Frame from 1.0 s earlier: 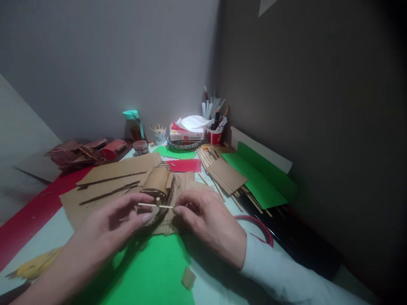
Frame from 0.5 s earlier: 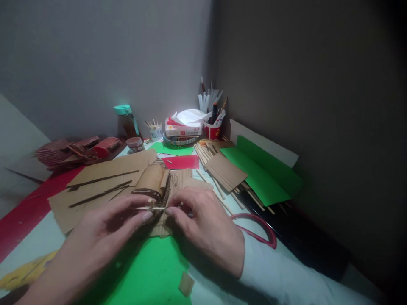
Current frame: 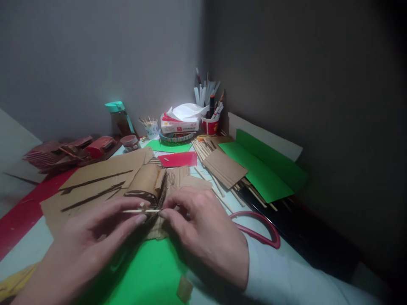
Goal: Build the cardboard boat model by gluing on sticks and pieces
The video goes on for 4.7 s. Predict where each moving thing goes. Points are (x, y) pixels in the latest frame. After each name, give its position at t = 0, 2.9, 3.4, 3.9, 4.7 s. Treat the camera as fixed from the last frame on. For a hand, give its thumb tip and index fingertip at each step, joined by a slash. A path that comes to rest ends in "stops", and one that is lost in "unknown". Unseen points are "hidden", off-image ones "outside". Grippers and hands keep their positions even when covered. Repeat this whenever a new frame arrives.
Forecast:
right hand: (165, 213)/(165, 222) (168, 211)/(158, 217) (177, 196)/(169, 200) (154, 212)/(150, 216) (149, 209)/(149, 213)

